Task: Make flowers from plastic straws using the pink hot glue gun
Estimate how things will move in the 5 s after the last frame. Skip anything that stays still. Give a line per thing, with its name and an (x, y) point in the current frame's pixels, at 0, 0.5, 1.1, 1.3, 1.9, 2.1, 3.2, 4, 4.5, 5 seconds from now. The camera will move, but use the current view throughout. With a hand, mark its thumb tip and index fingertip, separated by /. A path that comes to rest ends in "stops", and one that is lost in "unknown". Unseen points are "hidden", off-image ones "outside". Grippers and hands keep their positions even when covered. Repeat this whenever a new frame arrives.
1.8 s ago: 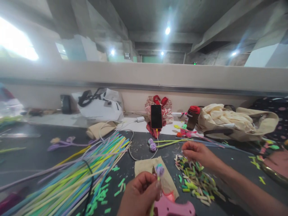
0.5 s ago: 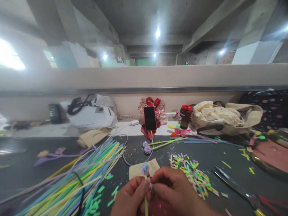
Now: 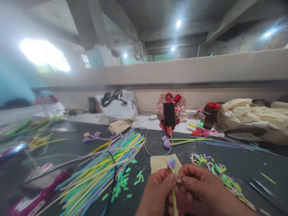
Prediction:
purple and teal flower on a yellow-green stem: (172, 164) (175, 167) (172, 166) (172, 167) (183, 179) (183, 179) (183, 181) (184, 182) (183, 180) (180, 175)
small pale pink straw piece: (179, 181) (183, 185) (180, 183) (179, 183) (187, 179) (187, 180) hidden hidden hidden hidden
left hand: (176, 174)/(175, 184) (181, 180)/(178, 194) (177, 175)/(175, 189) (180, 176)/(177, 192) (183, 189)/(180, 199) (181, 191)/(178, 198) (182, 192)/(178, 197) (183, 193)/(178, 196) (184, 189)/(178, 196) (180, 183)/(176, 193)
right hand: (180, 181)/(180, 184) (183, 183)/(184, 188) (186, 185)/(183, 187) (187, 184)/(182, 188) (196, 174)/(190, 180) (193, 178)/(189, 183) (191, 183)/(188, 186) (191, 187)/(188, 190) (193, 193)/(186, 186) (199, 174)/(189, 169)

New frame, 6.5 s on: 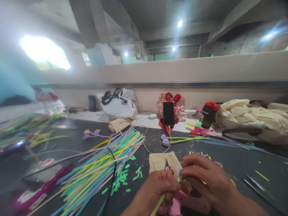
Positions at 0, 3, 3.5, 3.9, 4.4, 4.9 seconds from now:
purple and teal flower on a yellow-green stem: (179, 174) (187, 179) (182, 172) (176, 165) (171, 166) (150, 146)
right hand: (187, 175)/(182, 177) (188, 198)/(179, 181) (228, 152)/(223, 153) (235, 179)/(234, 184) (175, 197)/(167, 184) (204, 172)/(207, 179)

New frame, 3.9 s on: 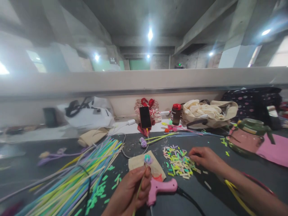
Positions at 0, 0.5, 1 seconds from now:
purple and teal flower on a yellow-green stem: (148, 160) (142, 161) (125, 151)
left hand: (149, 169)/(149, 177) (143, 169)/(144, 180) (126, 156)/(129, 159)
right hand: (191, 158)/(192, 162) (145, 184)/(141, 178) (168, 159)/(170, 164)

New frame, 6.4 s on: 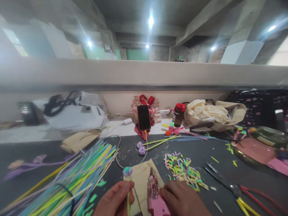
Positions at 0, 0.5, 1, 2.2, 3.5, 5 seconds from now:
purple and teal flower on a yellow-green stem: hidden hidden (135, 179) (132, 177) (134, 178) (144, 187)
pink hot glue gun: (158, 203) (160, 210) stops
small lavender straw piece: hidden hidden (171, 157) (146, 176) hidden (150, 186)
right hand: outside/(161, 196) (179, 153)/(180, 154) (174, 157)/(175, 161) (142, 183)/(145, 183) (142, 190)/(145, 199) (153, 178)/(154, 186)

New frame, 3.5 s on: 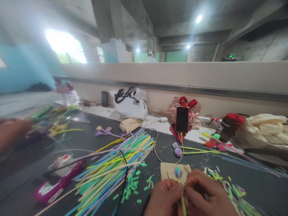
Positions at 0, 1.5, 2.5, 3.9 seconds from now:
purple and teal flower on a yellow-green stem: (178, 173) (189, 186) (193, 195) hidden
small lavender straw piece: hidden (197, 189) (196, 197) hidden
left hand: (182, 185)/(181, 196) (189, 196)/(191, 210) (195, 213)/outside unknown
right hand: (186, 189)/(188, 198) (201, 183)/(203, 192) (200, 192)/(201, 204) (203, 183)/(195, 182)

